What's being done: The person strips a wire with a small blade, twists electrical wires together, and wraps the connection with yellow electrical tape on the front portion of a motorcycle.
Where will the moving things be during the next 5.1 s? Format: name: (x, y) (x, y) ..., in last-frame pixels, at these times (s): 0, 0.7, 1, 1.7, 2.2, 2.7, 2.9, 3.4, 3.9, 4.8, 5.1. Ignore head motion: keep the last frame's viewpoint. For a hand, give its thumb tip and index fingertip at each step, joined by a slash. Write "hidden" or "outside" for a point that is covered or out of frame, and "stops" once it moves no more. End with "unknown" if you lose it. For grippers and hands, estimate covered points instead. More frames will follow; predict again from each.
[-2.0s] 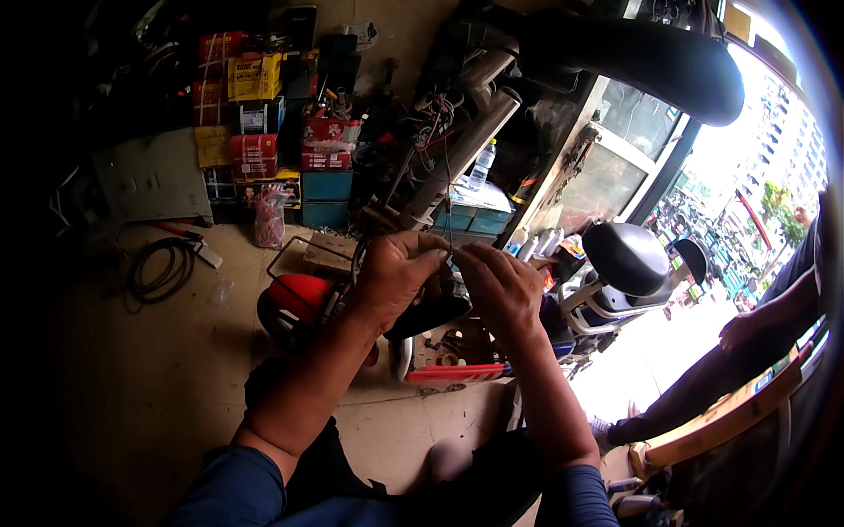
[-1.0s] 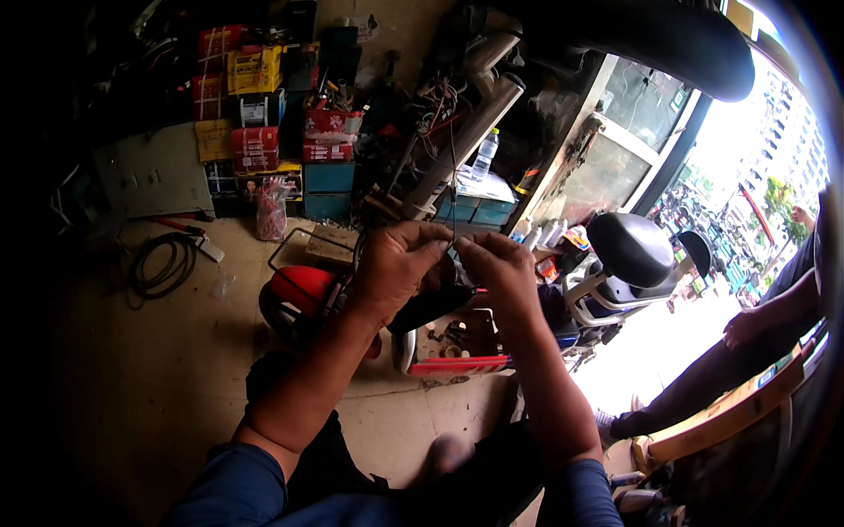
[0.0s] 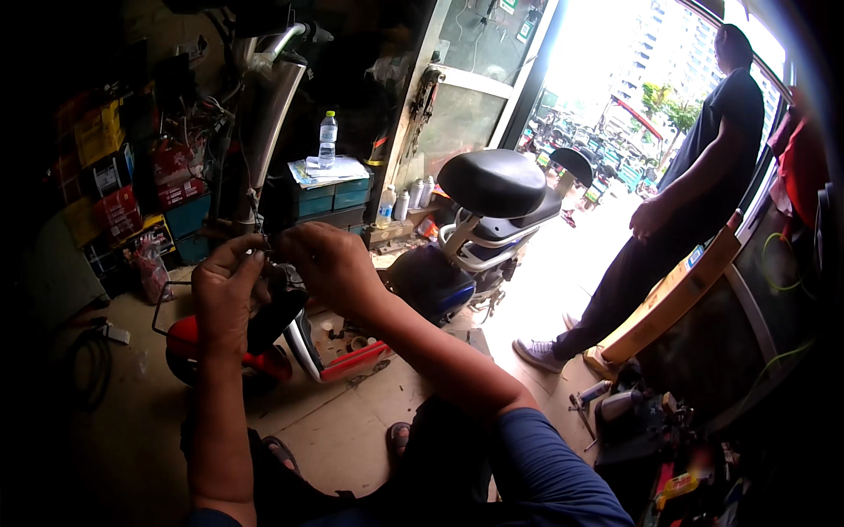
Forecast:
yellow electrical tape roll: hidden hidden hidden (353, 342) (353, 342) (353, 342) (353, 342) (353, 342) (337, 330) (237, 243) (243, 242)
thin coloured electrical wires: (268, 245) (261, 238) (260, 239) (255, 236) (253, 252) (246, 264) (247, 263) (247, 275) (248, 256) (263, 243) (258, 244)
left hand: (259, 255)/(264, 242) (253, 254)/(255, 238) (249, 253)/(255, 240) (262, 256)/(267, 249) (253, 252)/(259, 245) (239, 252)/(243, 246) (237, 254)/(244, 250) (234, 256)/(250, 258) (244, 262)/(261, 259) (258, 249)/(277, 255) (255, 254)/(271, 245)
right hand: (286, 249)/(287, 243) (272, 255)/(280, 251) (268, 255)/(282, 254) (263, 227)/(269, 230) (298, 233)/(301, 237) (503, 171)/(508, 161) (398, 250)/(396, 243) (369, 344)/(368, 339) (352, 354)/(360, 341) (292, 245)/(292, 234) (289, 244)/(293, 239)

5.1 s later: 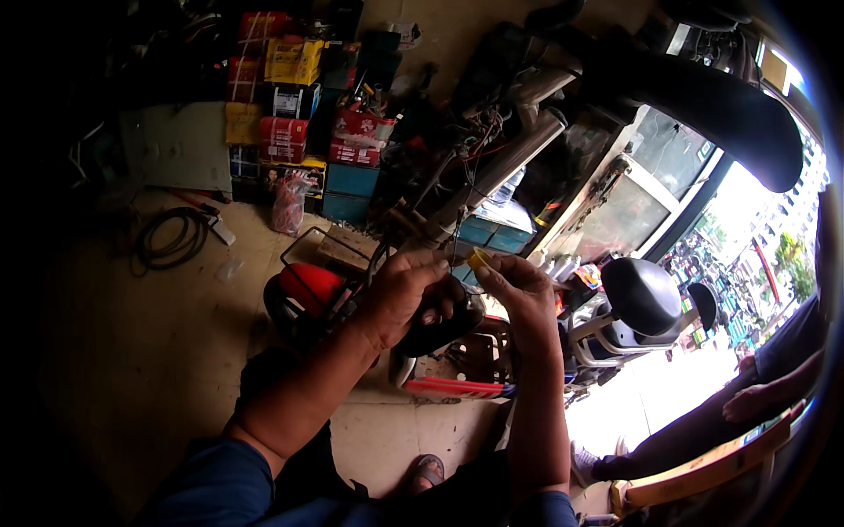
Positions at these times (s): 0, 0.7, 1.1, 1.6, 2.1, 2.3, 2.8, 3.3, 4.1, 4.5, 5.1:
black headlight unit: (446, 324) (439, 317) (437, 315) (431, 313) (424, 313) (426, 310) (432, 313) (434, 310) (438, 318) (450, 322) (472, 308)
yellow electrical tape roll: (480, 261) (456, 269) (454, 271) (469, 265) (475, 253) (482, 252) (494, 258) (501, 272) (516, 279) (530, 289) (582, 394)
thin coloured electrical wires: (452, 256) (441, 256) (443, 257) (446, 255) (445, 251) (446, 252) (457, 257) (460, 254) (455, 246) (466, 251) (502, 261)
left hand: (447, 263)/(462, 263) (434, 263)/(442, 254) (437, 258)/(440, 258) (442, 264)/(448, 265) (443, 262)/(447, 270) (450, 262)/(450, 267) (456, 266)/(452, 270) (460, 262)/(462, 263) (468, 260)/(468, 268) (485, 272)/(487, 274) (501, 251)/(503, 261)
right hand: (482, 272)/(483, 267) (462, 274)/(462, 267) (464, 276)/(464, 269) (458, 275)/(465, 262) (471, 271)/(482, 257) (480, 263)/(489, 253) (485, 272)/(492, 261) (484, 277)/(486, 253) (467, 287)/(490, 280) (480, 286)/(503, 283) (524, 386)/(501, 344)

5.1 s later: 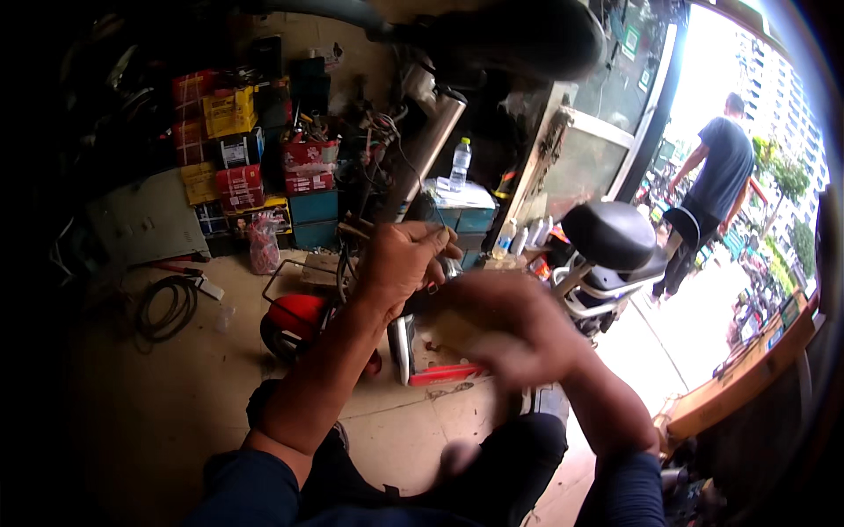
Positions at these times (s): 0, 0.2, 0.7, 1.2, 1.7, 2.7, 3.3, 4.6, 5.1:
black headlight unit: (430, 290) (438, 311) (428, 317) (430, 311) (429, 316) (431, 309) (411, 297) (384, 289) (390, 298)
yellow electrical tape roll: (455, 329) (493, 266) hidden hidden hidden hidden hidden hidden hidden
thin coloured electrical wires: (444, 240) (441, 253) (420, 264) (415, 268) (420, 270) (436, 274) (415, 265) (391, 268) (394, 263)
left hand: (441, 231)/(446, 240) (444, 238)/(447, 243) (417, 251)/(434, 243) (408, 259)/(419, 245) (413, 271)/(419, 250) (421, 306)/(410, 274) (415, 316)/(390, 254) (384, 314)/(365, 253) (394, 313)/(383, 266)
right hand: (473, 344)/(448, 313) (510, 270)/(501, 269) (458, 324)/(459, 309) (467, 306)/(437, 277) (458, 295)/(427, 287) (471, 275)/(453, 268) (463, 290)/(456, 276) (415, 255)/(405, 252) (406, 271)/(397, 250)

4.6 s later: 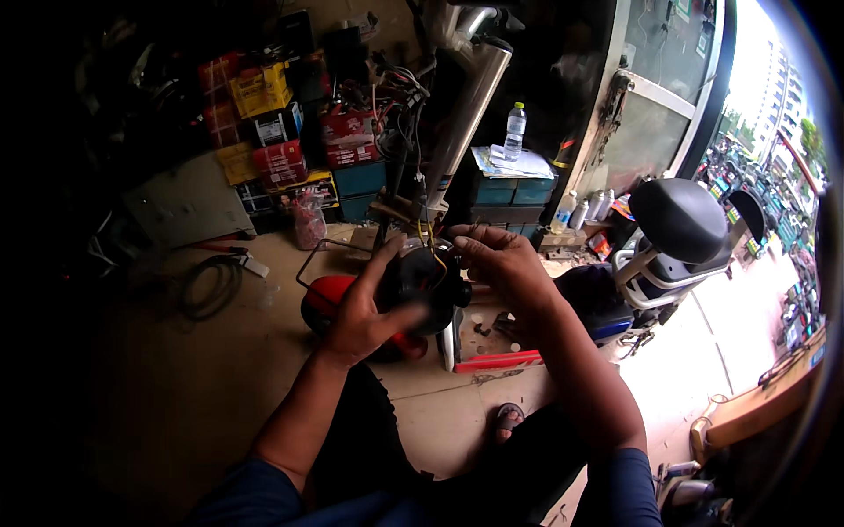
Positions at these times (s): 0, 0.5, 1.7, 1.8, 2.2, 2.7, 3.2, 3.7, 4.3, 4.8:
black headlight unit: (425, 282) (432, 292) (433, 297) (430, 299) (424, 298) (419, 297) (410, 297) (419, 297) (442, 313) (460, 322)
thin coloured electrical wires: (435, 256) (438, 251) (453, 267) (453, 270) (455, 278) (449, 281) (428, 281) (410, 278) (439, 265) (454, 257)
left hand: (423, 312)/(404, 239) (436, 311)/(425, 254) (429, 309)/(419, 265) (426, 303)/(415, 262) (412, 295)/(407, 257) (399, 304)/(396, 266) (386, 306)/(386, 273) (395, 296)/(391, 272) (429, 272)/(439, 269) (468, 272)/(467, 269)
right hand: (463, 242)/(453, 236) (451, 261)/(442, 236) (478, 252)/(466, 241) (478, 252)/(465, 244) (480, 258)/(469, 255) (473, 259)/(460, 265) (457, 278)/(451, 264) (449, 280)/(442, 265) (466, 273)/(461, 255) (464, 273)/(464, 262)

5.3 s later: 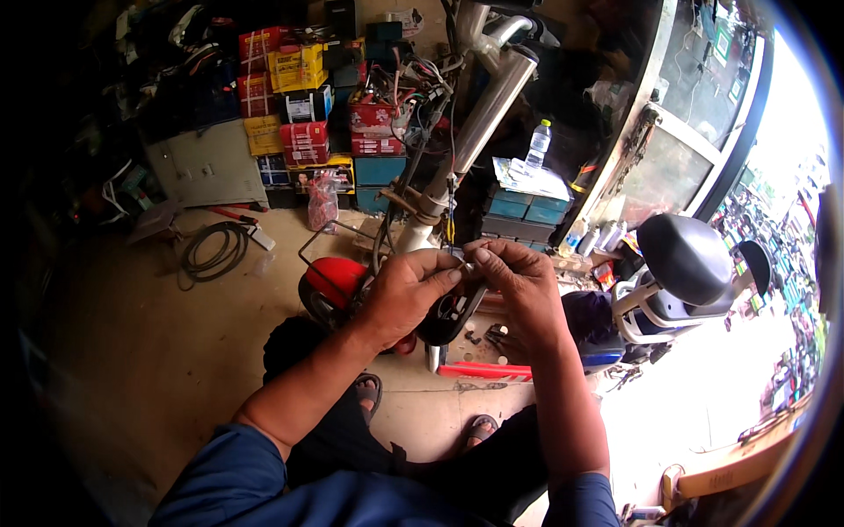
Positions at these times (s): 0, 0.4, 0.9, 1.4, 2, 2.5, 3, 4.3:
black headlight unit: (448, 310) (454, 310) (459, 294) (461, 301) (474, 294) (465, 293) (464, 292) (469, 305)
thin coloured electrical wires: (466, 267) (463, 263) (473, 264) (462, 268) (496, 275) (486, 275) (487, 281) (478, 266)
left hand: (458, 277)/(466, 273) (462, 272)/(472, 271) (464, 274)/(472, 271) (456, 279)/(462, 275) (483, 281)/(490, 278) (482, 281)/(488, 277) (481, 282)/(485, 284) (467, 275)/(470, 276)
right hand: (481, 252)/(467, 251) (469, 267)/(467, 260) (482, 257)/(477, 259) (559, 249)/(542, 241) (507, 264)/(501, 258) (496, 268)/(491, 267) (497, 284)/(494, 280) (493, 268)/(495, 266)

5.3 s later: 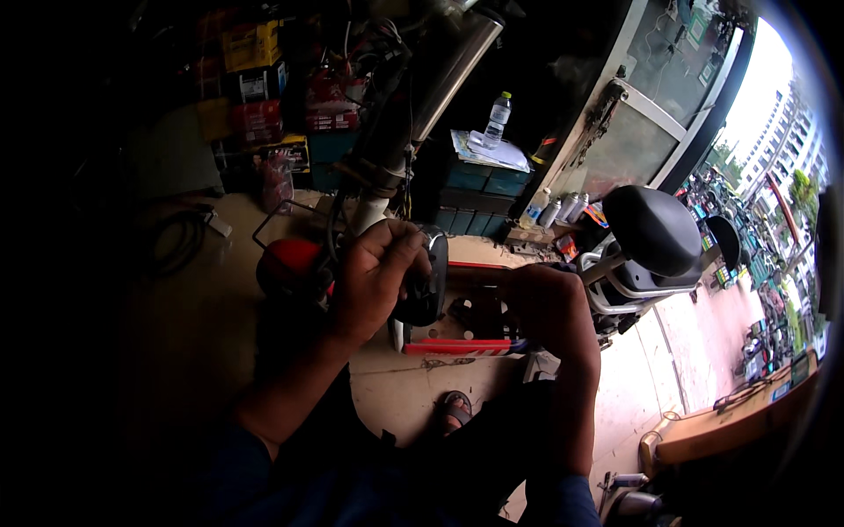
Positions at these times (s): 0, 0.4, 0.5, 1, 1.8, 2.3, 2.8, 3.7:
thin coloured electrical wires: (427, 237) (431, 253) (436, 248) (448, 250) (435, 254) (439, 248) (446, 260) (452, 260)
left hand: (419, 238)/(425, 241) (427, 238)/(432, 246) (428, 242)/(430, 252) (439, 262)/(446, 253) (425, 266)/(429, 258) (432, 258)/(436, 250) (438, 267)/(445, 261) (442, 269)/(445, 265)
right hand: (501, 306)/(498, 285) (448, 276)/(448, 263) (459, 262)/(456, 255) (461, 251)/(459, 238) (577, 214)/(565, 217) (481, 292)/(478, 280) (463, 264)/(460, 256) (472, 253)/(460, 263)

